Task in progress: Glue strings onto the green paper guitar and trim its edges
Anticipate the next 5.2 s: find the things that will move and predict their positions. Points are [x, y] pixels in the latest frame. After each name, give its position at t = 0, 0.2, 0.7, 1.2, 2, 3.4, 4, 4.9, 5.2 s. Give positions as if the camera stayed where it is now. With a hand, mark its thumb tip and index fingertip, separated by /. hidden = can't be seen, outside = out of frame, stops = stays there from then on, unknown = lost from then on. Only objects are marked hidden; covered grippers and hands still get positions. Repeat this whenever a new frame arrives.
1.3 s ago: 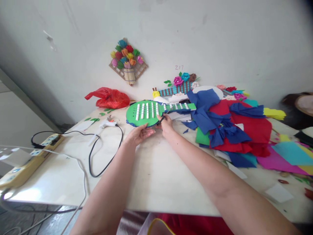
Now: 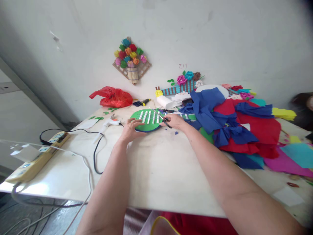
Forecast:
black-handled scissors: [164, 120] [164, 120] [162, 119] [163, 123] [159, 125] [156, 126] [156, 126] stops
left hand: [145, 134]/[144, 126] [147, 134]/[147, 128] [147, 128]/[147, 128] [145, 127]/[146, 126] [144, 126]/[144, 126] stops
right hand: [162, 122]/[165, 120] [162, 126]/[163, 122] [161, 126]/[161, 120] [164, 130]/[163, 123] [161, 129]/[159, 123] [157, 131]/[157, 124] [156, 132]/[156, 124] stops

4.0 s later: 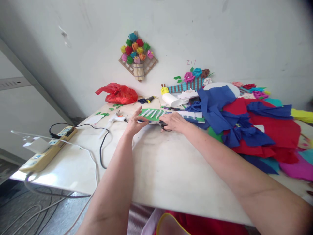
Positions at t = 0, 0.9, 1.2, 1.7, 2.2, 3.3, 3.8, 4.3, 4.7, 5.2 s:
black-handled scissors: [161, 123] [160, 124] [159, 125] [159, 125] [161, 127] [165, 126] [166, 127] [163, 123] [164, 126] [162, 127]
left hand: [149, 123]/[148, 121] [148, 123]/[147, 122] [148, 123]/[147, 122] [146, 122]/[147, 120] [138, 123]/[138, 125] [143, 129]/[145, 127] [144, 129]/[145, 127] [137, 123]/[136, 123] [143, 128]/[143, 126] [144, 126]/[144, 125]
right hand: [161, 129]/[161, 122] [160, 131]/[160, 122] [159, 130]/[160, 122] [160, 130]/[160, 123] [162, 131]/[161, 123] [158, 129]/[165, 130] [162, 128]/[165, 134] [162, 131]/[164, 124] stops

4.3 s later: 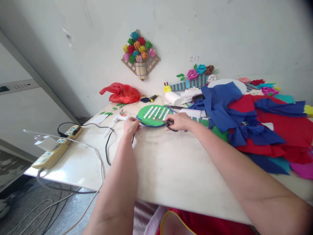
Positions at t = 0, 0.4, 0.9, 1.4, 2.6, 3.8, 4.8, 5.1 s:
black-handled scissors: [166, 122] [167, 125] [165, 125] [164, 124] [162, 125] [161, 125] stops
left hand: [140, 122]/[139, 122] [146, 127]/[146, 125] [147, 124]/[147, 124] [149, 123]/[149, 122] [151, 123]/[151, 122] [147, 125]/[147, 123] [149, 125]/[149, 124] [143, 124]/[146, 121]

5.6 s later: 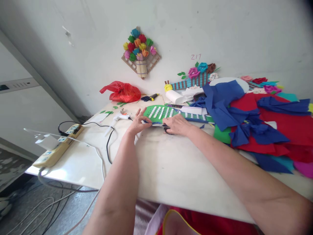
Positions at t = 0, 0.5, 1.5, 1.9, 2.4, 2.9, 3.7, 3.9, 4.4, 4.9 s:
left hand: [151, 125]/[151, 124] [151, 125]/[151, 124] [151, 124]/[151, 124] [151, 124]/[151, 124] [147, 120]/[146, 120] [139, 116]/[138, 116] [136, 119]/[138, 120] [140, 117]/[140, 124] [144, 125]/[143, 127] [143, 125]/[142, 127]

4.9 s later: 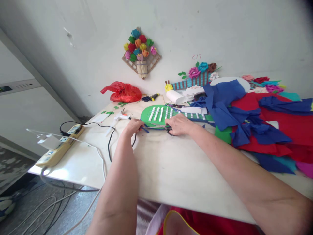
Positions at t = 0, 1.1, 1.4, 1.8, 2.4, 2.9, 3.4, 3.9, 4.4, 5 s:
green paper guitar: [158, 116] [156, 118] [151, 109] [156, 99] [160, 98] [158, 95] [154, 97] [150, 99] [151, 103] [153, 107]
black-handled scissors: [165, 127] [165, 118] [166, 109] [172, 104] [177, 104] [178, 103] [175, 104] [166, 121] [165, 120] [164, 124]
left hand: [144, 125]/[142, 127] [141, 117]/[141, 119] [135, 115]/[134, 115] [144, 112]/[142, 112] [155, 121]/[152, 113] [149, 115]/[150, 110] [140, 111]/[142, 108] [138, 110]/[139, 109] [139, 110]/[140, 110] [141, 112]/[142, 111]
right hand: [170, 130]/[168, 125] [165, 122]/[168, 119] [164, 115]/[168, 112] [168, 109]/[171, 105] [170, 107]/[177, 103] [172, 105]/[178, 100] [169, 108]/[174, 102] [167, 127]/[166, 118] [169, 125]/[166, 119] [169, 126]/[164, 120]

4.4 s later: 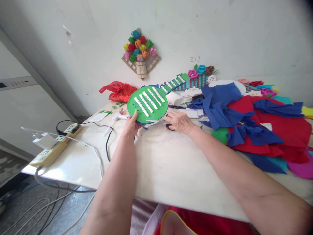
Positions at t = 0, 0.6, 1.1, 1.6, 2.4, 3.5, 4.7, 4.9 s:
green paper guitar: [150, 103] [152, 108] [152, 109] [152, 110] [151, 110] [153, 113] stops
black-handled scissors: [164, 121] [162, 124] [161, 124] [161, 125] [160, 125] stops
left hand: [138, 111]/[139, 110] [140, 112]/[141, 112] [140, 113]/[140, 113] [139, 114]/[139, 113] [139, 115]/[140, 113] stops
right hand: [168, 126]/[165, 119] [167, 127]/[163, 121] [165, 129]/[164, 124] [165, 127]/[162, 123] [164, 126]/[160, 123] stops

